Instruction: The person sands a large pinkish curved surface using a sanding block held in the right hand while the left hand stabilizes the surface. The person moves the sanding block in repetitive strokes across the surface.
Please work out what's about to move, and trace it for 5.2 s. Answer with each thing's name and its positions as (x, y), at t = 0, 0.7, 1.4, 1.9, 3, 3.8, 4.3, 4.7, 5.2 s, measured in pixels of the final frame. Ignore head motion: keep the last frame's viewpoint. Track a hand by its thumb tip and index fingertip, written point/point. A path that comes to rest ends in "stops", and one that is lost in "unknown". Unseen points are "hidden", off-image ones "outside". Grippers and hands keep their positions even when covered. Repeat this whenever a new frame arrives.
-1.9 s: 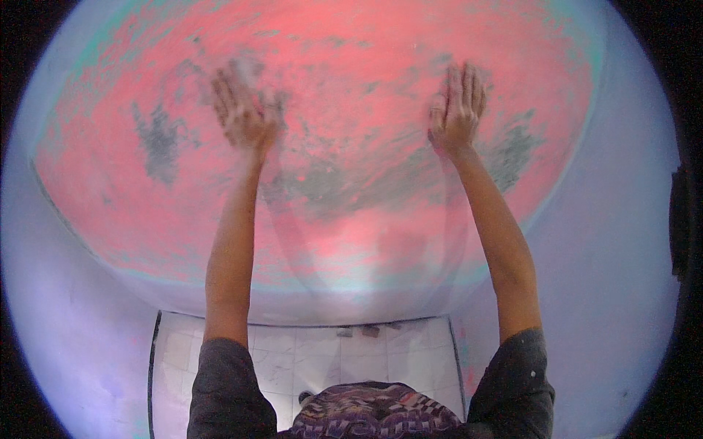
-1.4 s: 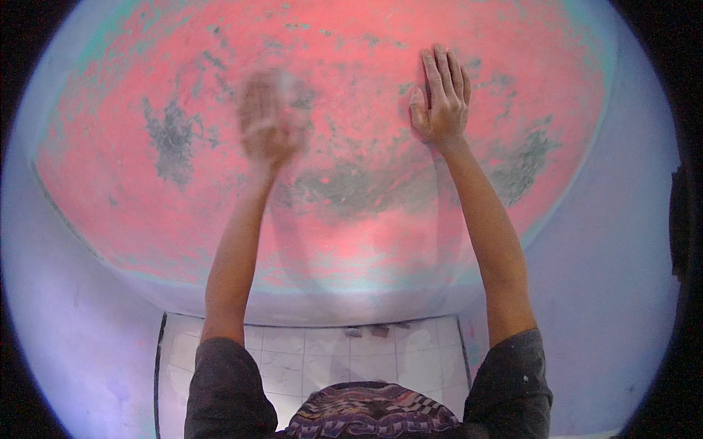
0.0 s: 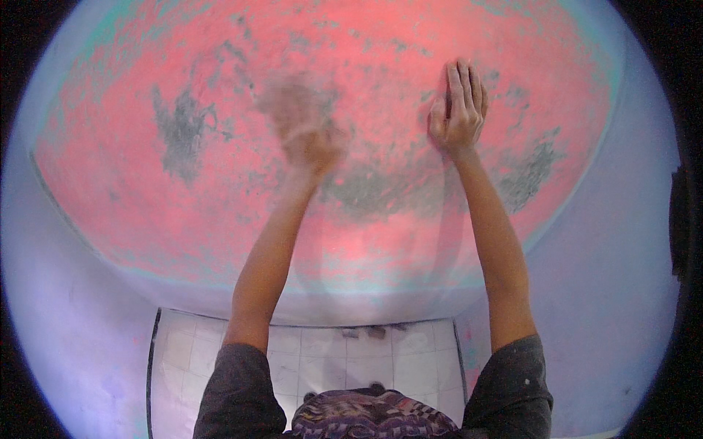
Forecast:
gray-brown sandpaper sheet: (297, 102) (321, 90) (276, 94) (345, 100) (391, 75) (472, 80) (432, 84) (477, 87) (495, 102)
left hand: (338, 114)/(303, 79) (337, 121)/(324, 81) (305, 104)/(270, 74) (364, 124)/(351, 84) (424, 106)/(405, 65) (499, 111)/(485, 74) (469, 95)/(442, 64) (497, 114)/(486, 76) (507, 121)/(500, 87)
right hand: (443, 98)/(452, 64) (439, 98)/(447, 66) (440, 104)/(450, 75) (449, 123)/(455, 91) (504, 134)/(518, 107) (548, 123)/(565, 103) (551, 124)/(567, 104) (546, 133)/(558, 109) (541, 138)/(551, 116)

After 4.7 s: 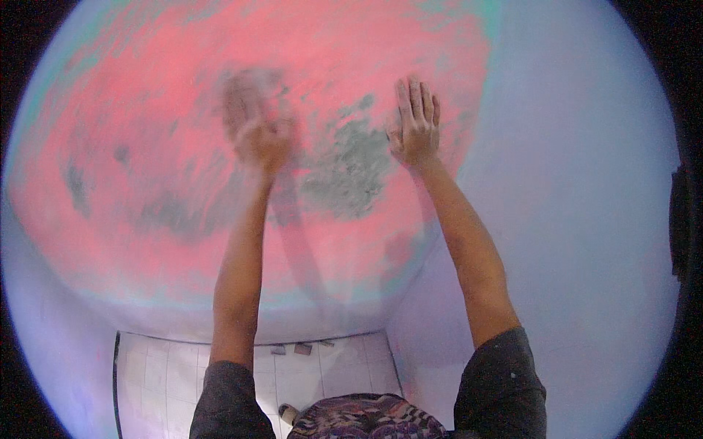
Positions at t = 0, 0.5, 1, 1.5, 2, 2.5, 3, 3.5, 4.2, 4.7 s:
gray-brown sandpaper sheet: (254, 95) (291, 101) (263, 126) (312, 117) (329, 88) (338, 69) (350, 78) (299, 84) (161, 127) (236, 111)
left hand: (295, 113)/(262, 80) (320, 116)/(292, 83) (279, 143)/(266, 114) (333, 135)/(324, 99) (342, 109)/(344, 75) (340, 87)/(339, 53) (358, 100)/(361, 64) (303, 97)/(298, 61) (201, 113)/(179, 97) (255, 117)/(240, 91)
right hand: (388, 116)/(400, 82) (392, 124)/(398, 94) (394, 120)/(404, 90) (393, 122)/(404, 93) (392, 124)/(404, 95) (398, 118)/(409, 89) stops

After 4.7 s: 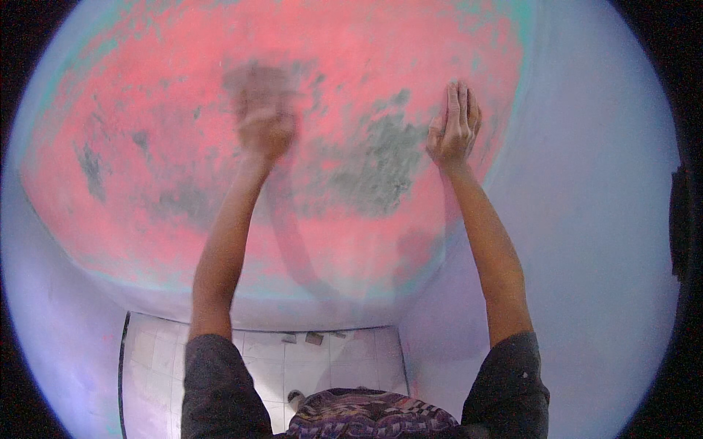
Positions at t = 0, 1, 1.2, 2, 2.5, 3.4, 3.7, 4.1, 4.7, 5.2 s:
gray-brown sandpaper sheet: (261, 89) (284, 93) (149, 101) (153, 91) (166, 96) (161, 76) (279, 75) (208, 73) (248, 64) (258, 54)
left hand: (282, 96)/(268, 67) (281, 109)/(276, 76) (189, 85)/(164, 71) (189, 89)/(167, 69) (204, 86)/(180, 66) (189, 67)/(166, 51) (289, 97)/(284, 57) (239, 77)/(217, 51) (246, 75)/(235, 42) (259, 72)/(250, 37)
right hand: (442, 114)/(453, 85) (388, 76)/(400, 42) (373, 65)/(381, 29) (354, 63)/(361, 24) (363, 75)/(363, 32) (332, 57)/(332, 14) (358, 76)/(362, 36) (372, 82)/(378, 43) (358, 53)/(370, 11) (366, 65)/(371, 26)

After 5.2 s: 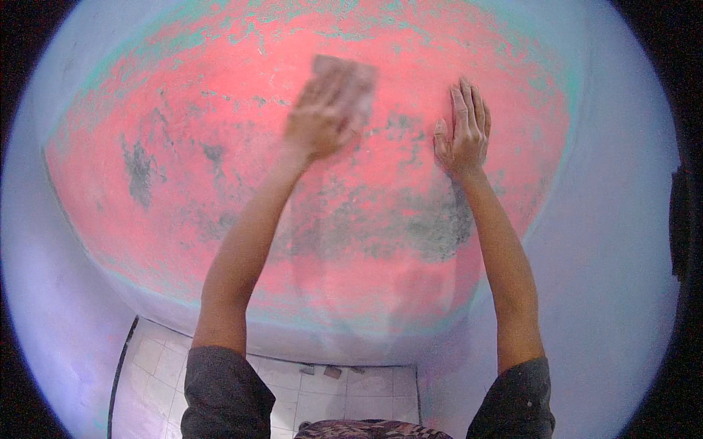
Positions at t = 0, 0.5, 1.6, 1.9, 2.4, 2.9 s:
gray-brown sandpaper sheet: (343, 89) (298, 94) (178, 113) (242, 101) (246, 103) (226, 87)
left hand: (340, 107)/(336, 69) (308, 110)/(308, 75) (217, 95)/(193, 79) (255, 107)/(241, 77) (265, 111)/(254, 80) (256, 93)/(246, 63)
right hand: (444, 118)/(454, 84) (442, 116)/(452, 84) (388, 108)/(398, 71) (402, 111)/(410, 75) (397, 112)/(402, 78) (364, 112)/(379, 77)

